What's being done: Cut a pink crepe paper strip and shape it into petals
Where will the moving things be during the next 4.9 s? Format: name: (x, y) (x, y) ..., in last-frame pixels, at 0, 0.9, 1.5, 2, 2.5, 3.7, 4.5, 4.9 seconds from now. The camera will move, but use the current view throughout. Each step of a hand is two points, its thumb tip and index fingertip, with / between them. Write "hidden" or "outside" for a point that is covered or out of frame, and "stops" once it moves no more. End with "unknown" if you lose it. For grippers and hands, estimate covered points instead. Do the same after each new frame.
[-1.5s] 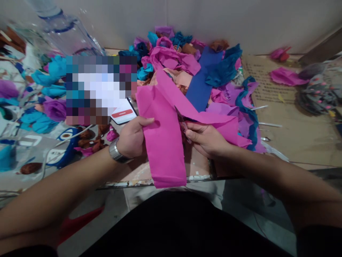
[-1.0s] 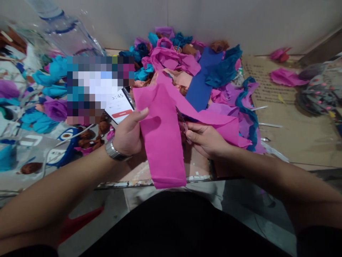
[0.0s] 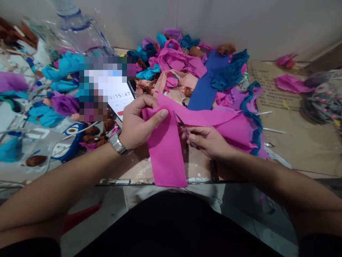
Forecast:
pink crepe paper strip: (167, 146) (167, 150) (168, 150) (167, 150) (166, 150) (165, 152) stops
metal scissors: (183, 128) (186, 133) (185, 136) (183, 135) stops
left hand: (166, 114)/(156, 111) (174, 121)/(168, 99) (173, 125)/(174, 110) (170, 127)/(178, 102) (171, 129)/(177, 101) (171, 131)/(178, 102) (170, 132)/(179, 101) (169, 133)/(179, 100)
right hand: (187, 137)/(181, 134) (185, 142)/(181, 137) (184, 145)/(182, 139) (186, 145)/(180, 141) (187, 143)/(182, 145) (186, 143)/(179, 142) (182, 143)/(178, 142) (183, 142)/(175, 138)

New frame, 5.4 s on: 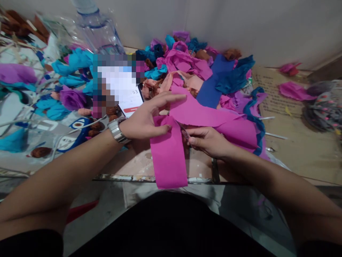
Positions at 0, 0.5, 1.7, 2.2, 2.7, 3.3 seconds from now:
pink crepe paper strip: (169, 151) (169, 152) (169, 154) (170, 153) (170, 151) (185, 38)
large pink crepe paper sheet: (214, 119) (215, 119) (216, 117) (211, 112) (205, 106) (225, 126)
metal scissors: (185, 133) (184, 130) (182, 127) (178, 134) (183, 145) outside
right hand: (186, 141)/(178, 134) (187, 138)/(179, 132) (188, 131)/(181, 132) (184, 134)/(182, 136) (181, 146)/(179, 150) outside

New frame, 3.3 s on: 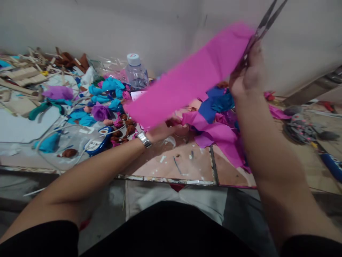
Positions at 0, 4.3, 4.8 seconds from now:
pink crepe paper strip: (190, 77) (150, 149) (144, 144)
left hand: (177, 121)/(175, 122) (107, 129)/(99, 112) (174, 171)/(180, 157)

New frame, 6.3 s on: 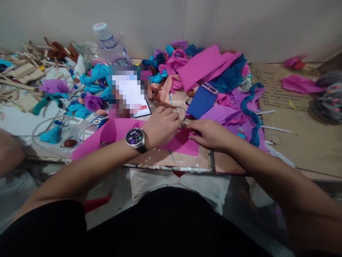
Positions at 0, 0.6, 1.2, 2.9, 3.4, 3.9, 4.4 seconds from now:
pink crepe paper strip: (128, 129) (129, 129) (137, 127) (134, 117) (132, 120) (108, 115) (114, 118)
left hand: (178, 129)/(179, 125) (178, 125)/(177, 126) (175, 122)/(178, 121) (85, 86)/(86, 88) (139, 119)/(137, 119) (178, 136)/(179, 128) (180, 138)/(184, 133)
right hand: (191, 136)/(185, 132) (189, 134)/(187, 129) (189, 129)/(187, 115) (191, 127)/(188, 120) (189, 134)/(183, 122) (190, 134)/(180, 123) (192, 128)/(187, 123)

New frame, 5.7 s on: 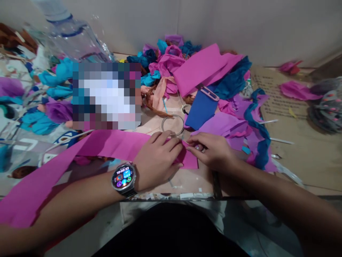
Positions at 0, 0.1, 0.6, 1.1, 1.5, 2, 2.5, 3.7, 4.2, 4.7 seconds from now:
pink crepe paper strip: (94, 143) (93, 144) (95, 144) (100, 144) (103, 143) (105, 141) (109, 142) (115, 153) (117, 152) (115, 150)
left hand: (182, 161)/(183, 146) (183, 161)/(182, 145) (182, 161)/(179, 144) (184, 170)/(185, 148) (181, 181)/(186, 153) (187, 187)/(194, 161) (159, 153)/(172, 142) (193, 188)/(188, 158) (190, 175)/(183, 153) (184, 167)/(181, 148)
right hand: (187, 147)/(186, 143) (186, 148)/(187, 145) (187, 144)/(189, 146) (185, 144)/(187, 145) (188, 143)/(189, 144) (189, 143)/(189, 143) (194, 141)/(193, 141) (187, 146)/(187, 147) (186, 146)/(187, 147) (185, 149)/(185, 151)

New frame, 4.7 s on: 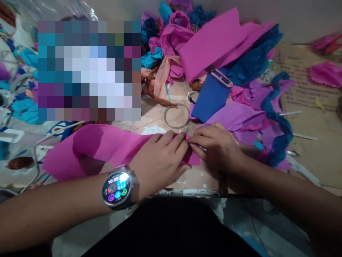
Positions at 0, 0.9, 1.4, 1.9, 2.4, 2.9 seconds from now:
left hand: (189, 163)/(186, 141) (189, 181)/(187, 151) (189, 176)/(185, 151) (185, 161)/(184, 146) (185, 162)/(186, 140) (185, 161)/(186, 137)

